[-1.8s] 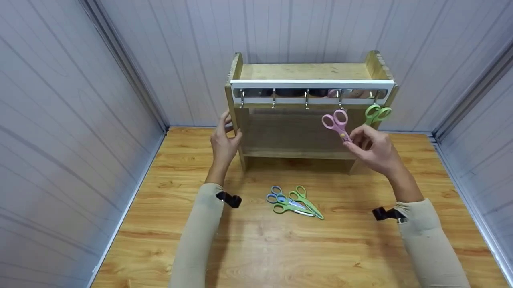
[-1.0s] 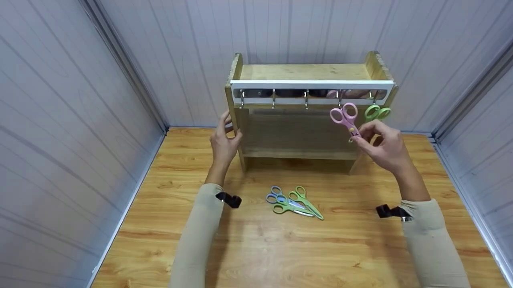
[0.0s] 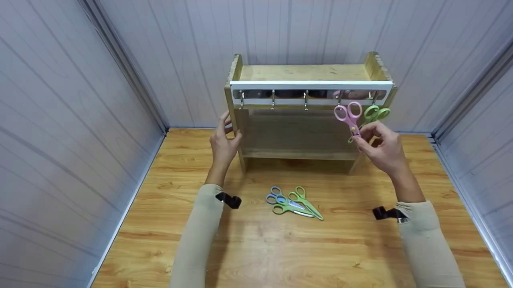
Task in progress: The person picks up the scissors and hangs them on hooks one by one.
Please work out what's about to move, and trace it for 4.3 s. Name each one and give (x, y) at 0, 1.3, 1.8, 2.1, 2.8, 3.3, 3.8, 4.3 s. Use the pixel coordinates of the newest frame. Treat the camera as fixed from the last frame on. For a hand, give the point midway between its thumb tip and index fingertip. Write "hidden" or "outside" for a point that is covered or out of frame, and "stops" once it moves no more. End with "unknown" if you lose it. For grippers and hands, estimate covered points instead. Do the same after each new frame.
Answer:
pink scissors: (352, 123) (345, 126) (341, 125) (338, 125) stops
right hand: (354, 135) (343, 137) (335, 136) (331, 135) (329, 135) (330, 136) (329, 140) (323, 147)

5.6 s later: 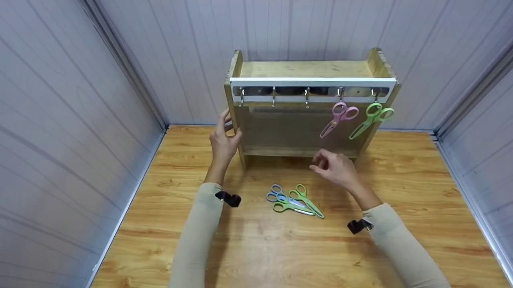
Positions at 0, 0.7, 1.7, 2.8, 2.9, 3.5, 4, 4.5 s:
right hand: (310, 164) (305, 178) (302, 191) (302, 197) (303, 198) (304, 201) (306, 198) (306, 197)

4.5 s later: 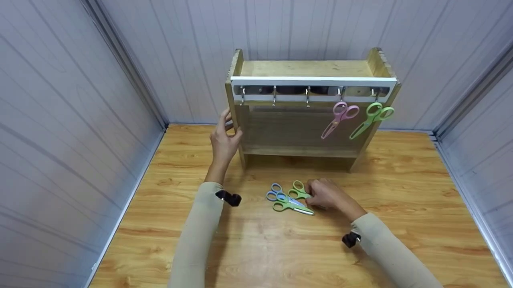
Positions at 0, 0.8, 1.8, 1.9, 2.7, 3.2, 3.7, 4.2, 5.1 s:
green scissors with blade cover: (306, 195) (305, 195) (305, 193) (305, 193) (306, 186) (306, 180) (306, 174) (308, 166) (309, 151)
right hand: (306, 196) (303, 195) (305, 193) (305, 193) (305, 186) (308, 180) (308, 174) (309, 167) (310, 153)

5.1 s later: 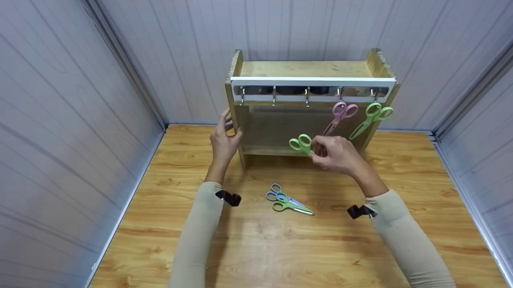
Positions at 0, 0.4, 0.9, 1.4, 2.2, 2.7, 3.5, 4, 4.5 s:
green scissors with blade cover: (309, 151) (307, 146) (307, 137) (307, 131) (305, 123) stops
right hand: (310, 153) (309, 148) (308, 139) (308, 134) (306, 127) (305, 125) stops

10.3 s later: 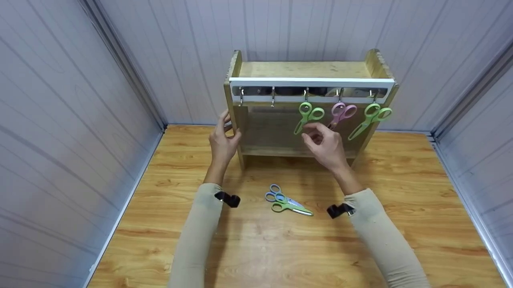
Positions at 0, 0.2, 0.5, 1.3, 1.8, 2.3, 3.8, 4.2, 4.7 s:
right hand: (300, 131) (300, 131) (299, 132) (293, 152) (289, 170) (287, 189) (289, 205) stops

